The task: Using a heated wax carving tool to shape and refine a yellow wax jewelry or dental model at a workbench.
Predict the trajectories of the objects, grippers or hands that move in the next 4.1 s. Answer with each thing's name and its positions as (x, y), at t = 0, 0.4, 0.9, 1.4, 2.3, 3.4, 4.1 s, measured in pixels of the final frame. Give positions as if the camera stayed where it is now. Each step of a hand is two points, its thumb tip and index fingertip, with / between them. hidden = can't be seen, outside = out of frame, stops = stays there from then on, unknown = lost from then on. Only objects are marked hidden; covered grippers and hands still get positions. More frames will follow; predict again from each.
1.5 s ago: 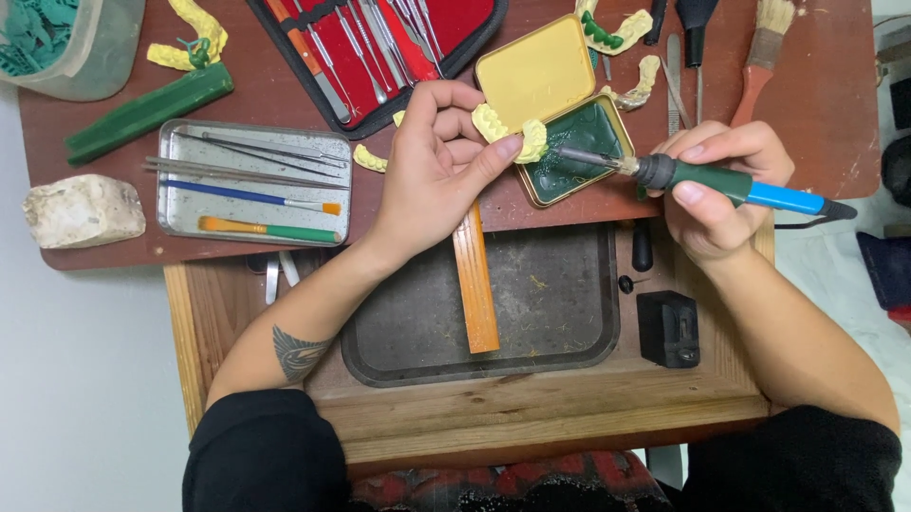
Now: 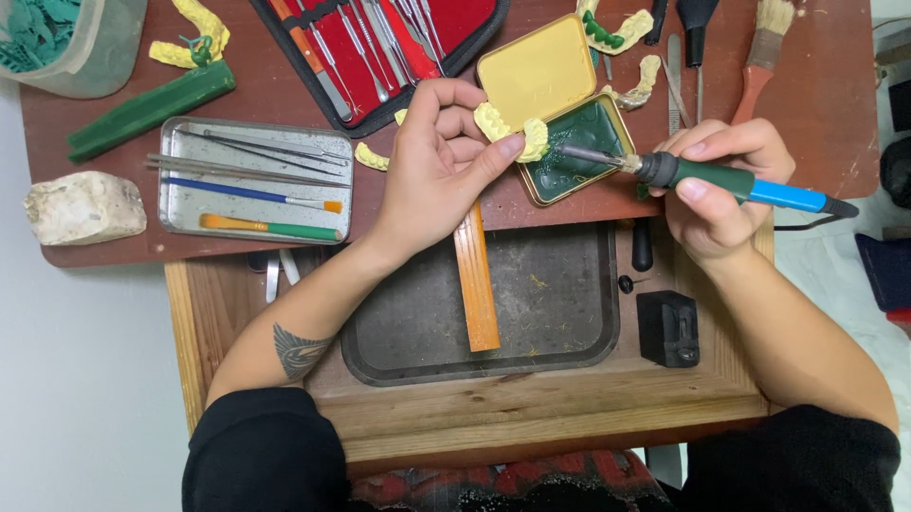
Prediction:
green and blue heated wax tool: (706, 176) (708, 176) (714, 176) (705, 176) (706, 176) (740, 146) (727, 145)
left hand: (515, 146)/(485, 108) (516, 146)/(483, 108) (516, 151)/(484, 99) (516, 154)/(494, 92) (518, 155)/(493, 95) (508, 152)/(482, 99) (520, 175)/(496, 68)
right hand: (683, 180)/(697, 155) (686, 181)/(698, 154) (692, 180)/(704, 153) (680, 180)/(692, 156) (682, 178)/(695, 154) (737, 145)/(739, 123) (704, 150)/(718, 127)

